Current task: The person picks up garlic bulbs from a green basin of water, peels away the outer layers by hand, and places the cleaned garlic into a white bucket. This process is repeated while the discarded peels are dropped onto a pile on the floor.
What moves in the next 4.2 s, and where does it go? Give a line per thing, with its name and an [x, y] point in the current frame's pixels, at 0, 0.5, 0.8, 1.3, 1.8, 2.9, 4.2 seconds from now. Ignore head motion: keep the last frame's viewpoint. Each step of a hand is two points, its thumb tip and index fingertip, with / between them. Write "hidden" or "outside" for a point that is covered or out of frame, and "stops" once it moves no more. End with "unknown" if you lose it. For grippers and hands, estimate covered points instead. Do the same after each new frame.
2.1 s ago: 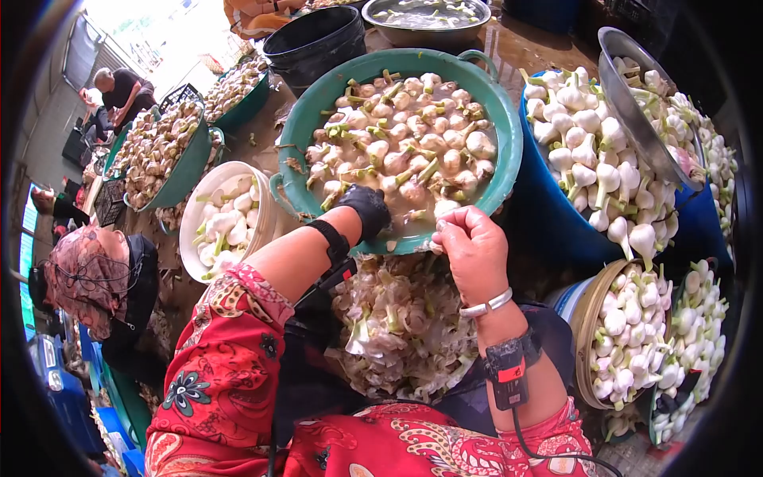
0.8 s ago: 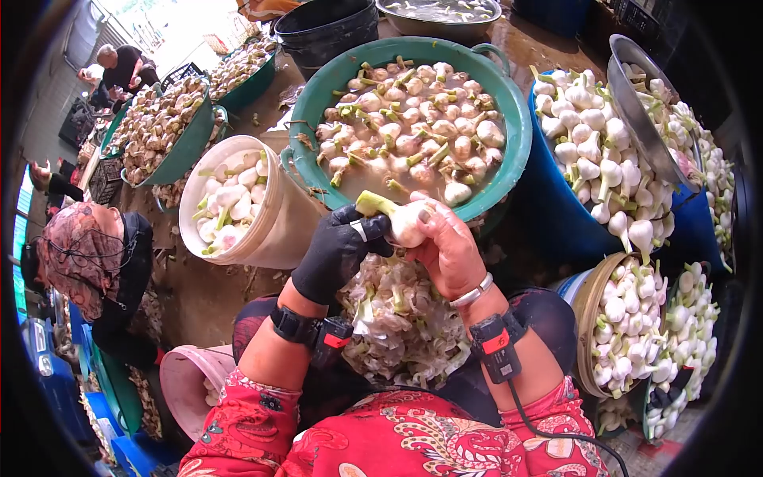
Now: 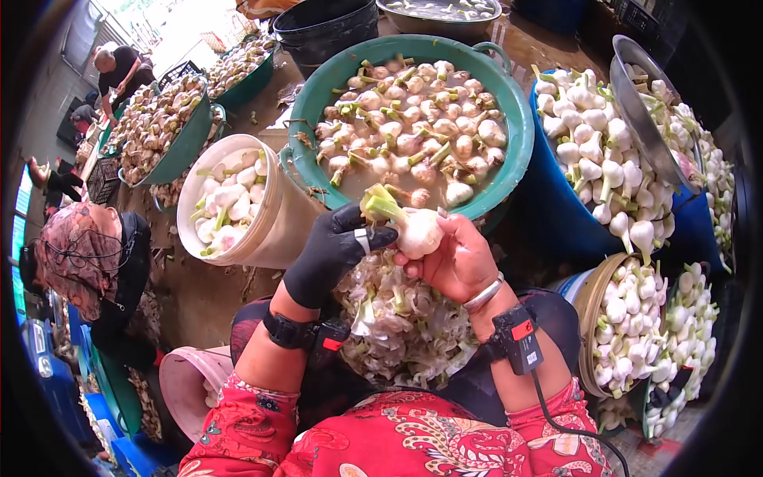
garlic bulb with long green stem: [417, 231] [408, 265] [405, 245] [363, 209] [404, 227] [401, 224] [273, 180]
left hand: [388, 235]/[393, 213] [377, 230]/[385, 216] [380, 233]/[388, 218] [329, 196]/[345, 187] [359, 230]/[361, 214] [385, 225]/[393, 197] [261, 189]/[260, 167]
right hand: [446, 213]/[401, 213] [425, 242]/[386, 253] [418, 229]/[402, 215] [403, 289]/[401, 282] [413, 232]/[408, 201] [425, 235]/[426, 224] [414, 264]/[411, 261]

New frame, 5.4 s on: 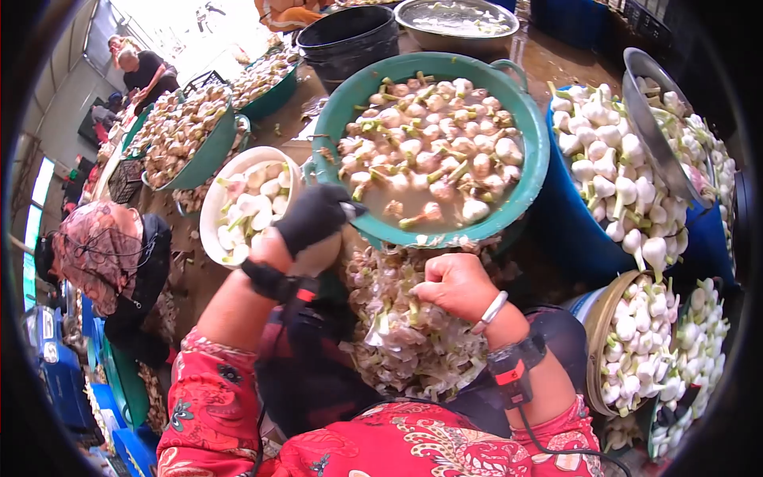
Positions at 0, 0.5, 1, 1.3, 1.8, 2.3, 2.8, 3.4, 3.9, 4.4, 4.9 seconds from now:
small pinkish garlic bulb: [429, 212] [436, 212] [424, 238] [423, 242] [426, 263] [425, 262] [403, 236] [324, 198] hidden hidden hidden
large garlic bulb with short stem: hidden hidden hidden hidden hidden hidden hidden hidden hidden [419, 197] [421, 232]
left hand: [355, 212]/[352, 208] [419, 211]/[427, 204] [396, 226]/[406, 215] [391, 233]/[402, 220] [404, 254]/[411, 234] [406, 254]/[413, 237] [376, 231]/[389, 219] [301, 205]/[304, 191] [384, 182]/[390, 168] [404, 209]/[401, 196] [394, 220]/[406, 212]
right hand: [420, 292]/[431, 292] [462, 249]/[470, 202] [414, 259]/[429, 220] [421, 251]/[428, 218] [434, 246]/[416, 258] [431, 238]/[425, 237] [414, 298]/[423, 278] [418, 295]/[422, 298] [430, 295]/[433, 278] [426, 253]/[450, 189] [435, 224]/[426, 208]

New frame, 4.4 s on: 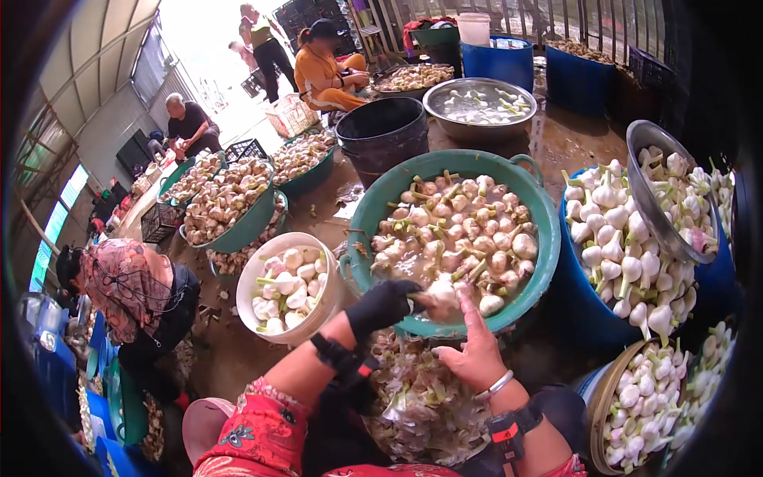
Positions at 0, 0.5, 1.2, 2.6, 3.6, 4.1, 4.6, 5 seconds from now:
large garlic bulb with short stem: [440, 297] [439, 329] [445, 329] [444, 344] [442, 332] [404, 312] [427, 323] [420, 322]
left hand: [426, 308]/[425, 296] [416, 319]/[427, 312] [424, 330]/[433, 320] [422, 344]/[430, 320] [426, 344]/[430, 308] [391, 313]/[402, 299] [400, 316]/[415, 306] [390, 322]/[402, 307]
right hand: [442, 345]/[465, 293] [449, 324]/[444, 308] [449, 329]/[452, 305] [456, 329]/[432, 331] [439, 343]/[444, 310] [482, 315]/[474, 307] [443, 332]/[449, 339] [439, 327]/[445, 324]

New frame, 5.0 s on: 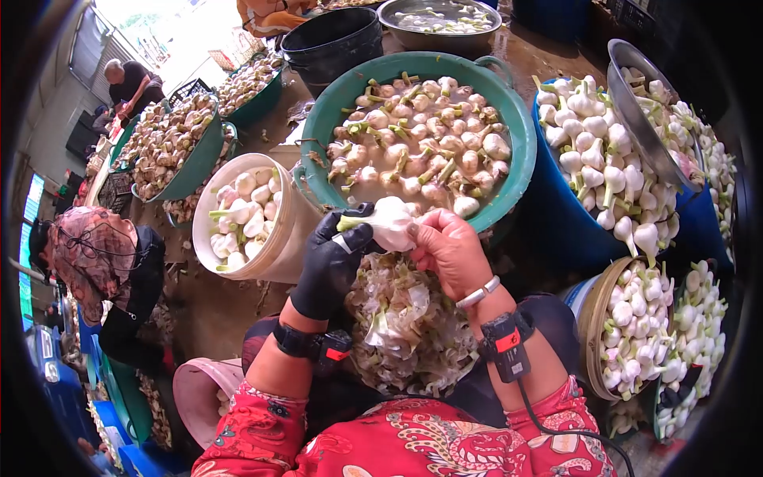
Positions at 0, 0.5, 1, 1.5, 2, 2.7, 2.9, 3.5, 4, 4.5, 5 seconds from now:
large garlic bulb with short stem: [391, 223] [246, 200] hidden hidden hidden hidden hidden hidden hidden hidden hidden
garlic bulb with short green stem: hidden [417, 213] [416, 221] [415, 229] [423, 230] [423, 275] [422, 267] [394, 226] [311, 192] hidden hidden
left hand: [356, 227]/[368, 208] [242, 203]/[240, 180] [415, 218]/[431, 218] [391, 225]/[402, 220] [392, 229]/[402, 230] [400, 258]/[411, 245] [395, 249]/[403, 225] [370, 227]/[374, 225] [310, 209]/[306, 191] [351, 262]/[354, 243] [418, 377]/[436, 360]
right hand: [415, 227]/[421, 224] [412, 294]/[408, 293] [443, 255]/[442, 249] [409, 252]/[417, 208] [433, 225]/[424, 210] [427, 245]/[405, 273] [432, 244]/[402, 256] [422, 245]/[416, 239] [515, 188]/[502, 185] [397, 273]/[393, 259] [417, 351]/[408, 336]

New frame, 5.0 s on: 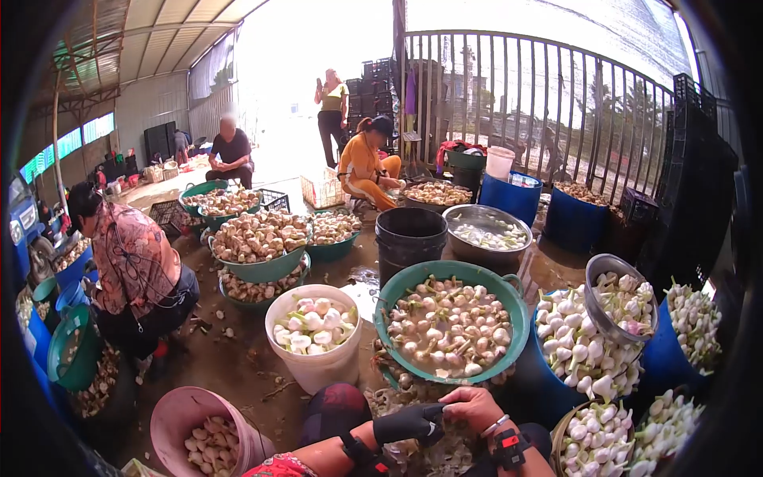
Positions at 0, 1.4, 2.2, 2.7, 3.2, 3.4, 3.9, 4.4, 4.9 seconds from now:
round white garlic bulb: [472, 368] hidden hidden [457, 358] [439, 350] [433, 356] [451, 350] [448, 354] [441, 378]
left hand: [439, 428]/[452, 421] [478, 365]/[468, 367] [479, 374]/[479, 369] [458, 342]/[464, 342] [448, 349]/[449, 336] [439, 360]/[436, 336] [437, 339]/[438, 332] [437, 340]/[439, 337] [434, 360]/[436, 353]
right hand: [446, 408]/[442, 401] [498, 370]/[496, 371] [492, 368]/[491, 369] [467, 356]/[468, 342] [457, 344]/[455, 341] [451, 347]/[450, 342] [448, 351]/[460, 330] [449, 353]/[456, 333] [453, 354]/[438, 358]

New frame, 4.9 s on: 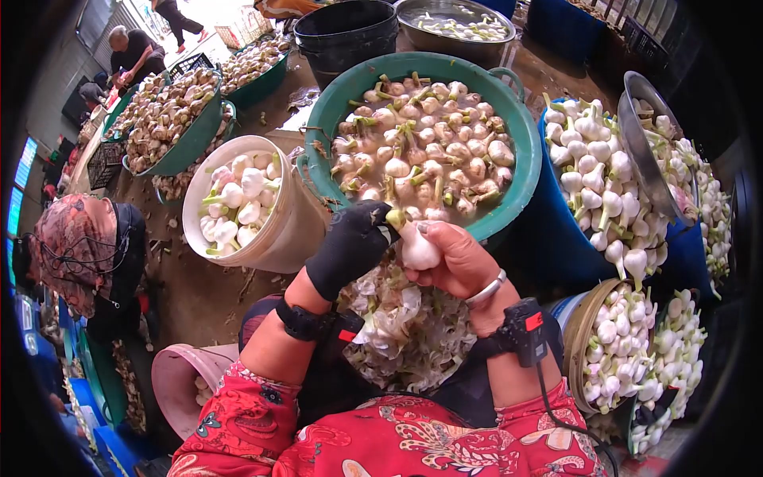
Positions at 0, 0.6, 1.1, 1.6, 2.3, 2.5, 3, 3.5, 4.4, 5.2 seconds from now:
round white garlic bulb: [417, 248] [423, 250] [382, 194] [399, 197] [305, 172] hidden hidden hidden hidden hidden
garlic bulb with long stem: hidden hidden hidden hidden hidden hidden hidden [427, 231] [425, 233] [418, 243]
left hand: [395, 235]/[398, 222] [412, 234]/[414, 230] [365, 202]/[372, 191] [375, 204]/[386, 195] [283, 189]/[287, 171] [247, 179]/[251, 180] [382, 188]/[389, 186] [398, 229]/[407, 218] [402, 234]/[412, 223] [409, 233]/[411, 222]
right hand: [427, 224]/[402, 229] [428, 216]/[421, 203] [414, 303]/[415, 281] [465, 209]/[470, 219] [450, 222]/[453, 233] [417, 288]/[413, 284] [438, 271]/[430, 250] [413, 257]/[424, 210] [442, 225]/[429, 205] [438, 230]/[426, 214]

